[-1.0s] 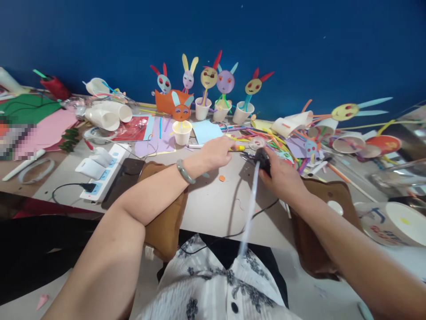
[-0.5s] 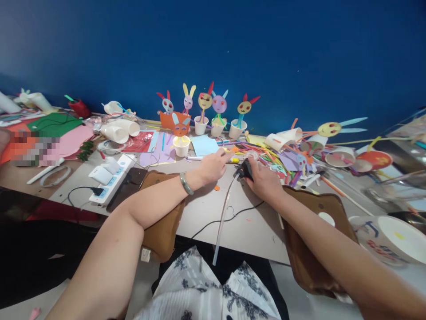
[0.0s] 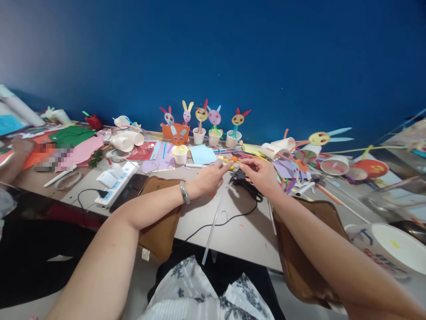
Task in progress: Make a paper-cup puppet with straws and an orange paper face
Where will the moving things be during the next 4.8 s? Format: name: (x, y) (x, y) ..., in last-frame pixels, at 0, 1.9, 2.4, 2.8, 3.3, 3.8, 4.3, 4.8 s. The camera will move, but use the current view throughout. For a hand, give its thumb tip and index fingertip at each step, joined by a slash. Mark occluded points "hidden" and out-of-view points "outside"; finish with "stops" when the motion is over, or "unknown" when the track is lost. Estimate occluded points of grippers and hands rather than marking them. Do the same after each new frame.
paper-cup puppet with orange face: (180, 152) hidden (231, 165) (228, 168) stops
short yellow straw with orange paper tip: (234, 161) (237, 165) (240, 165) (243, 165) stops
right hand: (240, 164)/(240, 164) (242, 161)/(244, 168) (266, 156)/(261, 158) (250, 169)/(249, 167) (250, 169)/(248, 171) (248, 172)/(244, 173) (248, 169)/(246, 170) (248, 171)/(244, 169)

